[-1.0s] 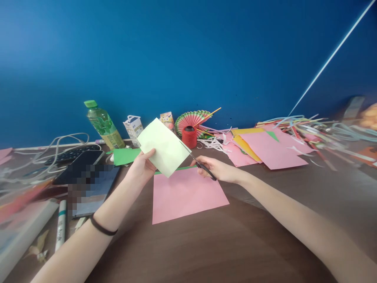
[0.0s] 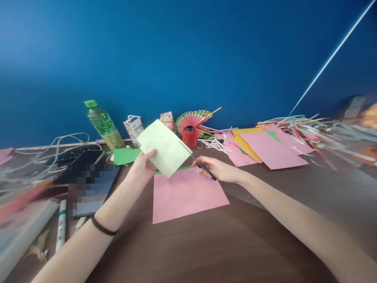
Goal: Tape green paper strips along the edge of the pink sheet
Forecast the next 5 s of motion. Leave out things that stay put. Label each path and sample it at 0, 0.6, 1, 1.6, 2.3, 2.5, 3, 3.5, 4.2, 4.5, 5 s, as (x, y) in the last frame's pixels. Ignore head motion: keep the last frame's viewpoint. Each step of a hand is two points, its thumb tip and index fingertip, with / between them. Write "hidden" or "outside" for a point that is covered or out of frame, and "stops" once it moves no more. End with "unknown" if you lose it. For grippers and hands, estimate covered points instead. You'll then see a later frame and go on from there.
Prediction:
light green paper sheet: (164, 148) (164, 149) (163, 148) (164, 149) (163, 148) (163, 148) (171, 154) stops
left hand: (138, 150)/(134, 140) (138, 151)/(134, 140) (138, 150)/(133, 140) (138, 151)/(135, 142) (138, 151)/(135, 141) (139, 151)/(136, 141) (147, 155)/(143, 144) (147, 156)/(144, 145) (147, 156)/(143, 145) (147, 156)/(142, 145) (148, 157)/(145, 147)
right hand: (176, 170)/(174, 168) (177, 171)/(178, 170) (176, 171)/(178, 170) (176, 170)/(179, 170) (177, 171)/(180, 170) (177, 169)/(178, 170) (177, 165)/(177, 171) (174, 166)/(182, 171) stops

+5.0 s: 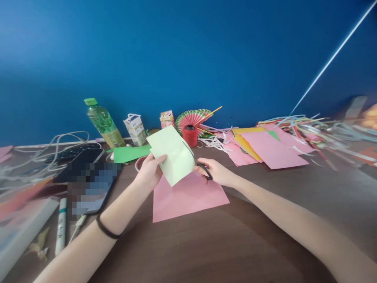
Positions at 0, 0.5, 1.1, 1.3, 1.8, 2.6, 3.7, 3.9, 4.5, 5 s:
light green paper sheet: (171, 155) (177, 157) (180, 160) (180, 160) (179, 161) (186, 166) (190, 172) stops
black-handled scissors: (198, 164) (200, 161) (200, 160) (200, 160) (201, 162) (204, 159) stops
left hand: (147, 156)/(145, 146) (153, 158)/(151, 148) (157, 160)/(154, 151) (156, 160)/(154, 151) (157, 161)/(155, 152) (163, 164)/(161, 157) (167, 170)/(165, 161) stops
right hand: (174, 169)/(183, 171) (176, 161)/(184, 170) (176, 162)/(184, 169) (175, 162)/(184, 168) (175, 165)/(183, 169) (179, 157)/(183, 167) stops

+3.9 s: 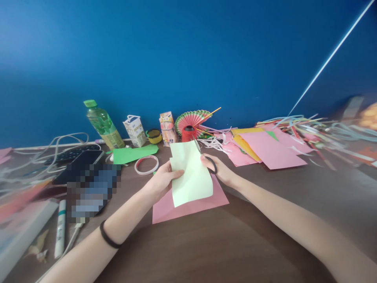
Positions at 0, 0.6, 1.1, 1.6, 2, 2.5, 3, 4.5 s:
light green paper sheet: (190, 173) (189, 173) (190, 173) (183, 166) (193, 155) (197, 155) (176, 175) (170, 142)
black-handled scissors: (206, 159) (204, 160) (205, 159) (203, 163) (203, 169) (203, 167) (193, 185) (199, 168)
left hand: (167, 171)/(165, 161) (168, 171)/(165, 162) (166, 170)/(164, 160) (159, 161)/(159, 154) (165, 162)/(172, 158) (154, 154)/(168, 164) (154, 166)/(159, 168) (150, 154)/(151, 148)
right hand: (181, 155)/(186, 166) (177, 158)/(182, 165) (179, 157)/(184, 164) (175, 164)/(175, 157) (174, 172)/(172, 160) (180, 168)/(175, 165) (181, 173)/(173, 180) (172, 175)/(177, 174)

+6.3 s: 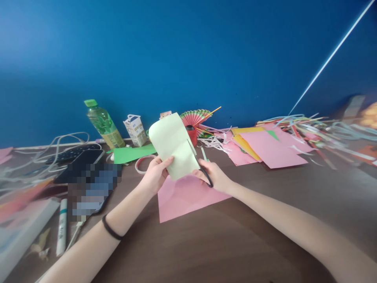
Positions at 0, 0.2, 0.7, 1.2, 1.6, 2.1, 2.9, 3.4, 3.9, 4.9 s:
light green paper sheet: (174, 145) (174, 146) (174, 146) (172, 145) (161, 141) (175, 151) (176, 153) stops
left hand: (155, 157)/(156, 152) (155, 157)/(156, 153) (155, 157)/(156, 153) (151, 154)/(151, 151) (139, 148)/(138, 144) (149, 156)/(149, 153) (149, 158)/(149, 156) stops
right hand: (172, 173)/(178, 173) (172, 173)/(179, 173) (172, 173)/(178, 174) (172, 173)/(179, 174) (173, 173)/(179, 174) (175, 179)/(182, 178) stops

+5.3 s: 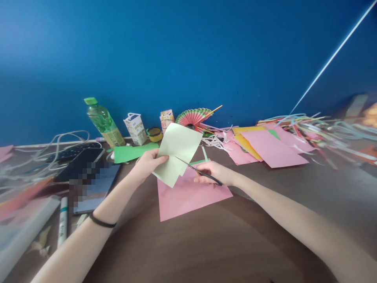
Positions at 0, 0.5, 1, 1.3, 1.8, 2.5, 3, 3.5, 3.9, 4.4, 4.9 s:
light green paper sheet: (177, 153) (177, 152) (160, 144) (152, 144) (157, 145) (161, 147) stops
black-handled scissors: (199, 172) (199, 172) (204, 156) (219, 149) (226, 152) (227, 147) stops
long light green paper strip: (205, 154) (205, 154) (205, 154) (205, 154) (205, 154) (205, 154) (212, 162) (207, 163) (210, 179) (193, 183) (194, 185)
short light green paper strip: hidden hidden (191, 186) (191, 186) (191, 186) (191, 186) (191, 185) (183, 189) (176, 190) (168, 192) (171, 190)
left hand: (149, 157)/(149, 156) (149, 157)/(149, 155) (138, 151)/(136, 148) (131, 152)/(130, 146) (134, 152)/(133, 144) (151, 161)/(155, 157) (171, 185)/(168, 183) (163, 186)/(158, 177) (157, 188)/(154, 176) (149, 185)/(152, 174) (155, 181)/(154, 174)
right hand: (174, 181)/(184, 178) (175, 181)/(185, 178) (179, 164)/(184, 163) (189, 152)/(192, 147) (204, 153)/(207, 144) (193, 151)/(198, 154) (193, 172)/(198, 175) (200, 171)/(201, 173) (200, 173)/(207, 172) (187, 173)/(191, 172) (180, 180)/(171, 165)

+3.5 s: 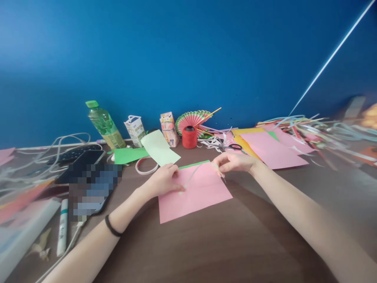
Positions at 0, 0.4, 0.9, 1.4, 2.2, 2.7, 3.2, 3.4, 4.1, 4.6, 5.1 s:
pink sheet with green edge: (192, 191) (192, 191) (192, 191) (195, 190) (196, 190) (196, 190) (195, 190) (196, 189) (196, 176) (195, 168) (193, 164)
long light green paper strip: (206, 164) (210, 181) (193, 185) (194, 186) (194, 185) (194, 184) (195, 184) (195, 183) (194, 174) (194, 164) (192, 160)
short light green paper strip: (183, 190) (175, 192) (168, 194) (171, 192) (166, 192) (167, 191) (168, 190) (168, 190) (168, 190) hidden hidden
thin white tape roll: (147, 165) (147, 165) (147, 165) (147, 165) (147, 165) (147, 165) (148, 163) (148, 162) (126, 157) (153, 166) (156, 167)
left hand: (163, 188)/(158, 178) (157, 190)/(154, 178) (149, 187)/(152, 176) (155, 183)/(154, 176) (150, 187)/(153, 174) (150, 187)/(153, 173) (146, 168)/(144, 165) (141, 168)/(136, 167) (129, 155)/(131, 157) (142, 171)/(154, 162) (146, 171)/(155, 162)
right hand: (199, 172)/(201, 174) (200, 175)/(207, 174) (187, 174)/(191, 173) (180, 182)/(171, 167) (181, 180)/(173, 166) (181, 181)/(174, 166) (182, 164)/(173, 165) (181, 173)/(173, 168) (180, 171)/(175, 163) (180, 162)/(175, 154) (178, 159)/(174, 151)

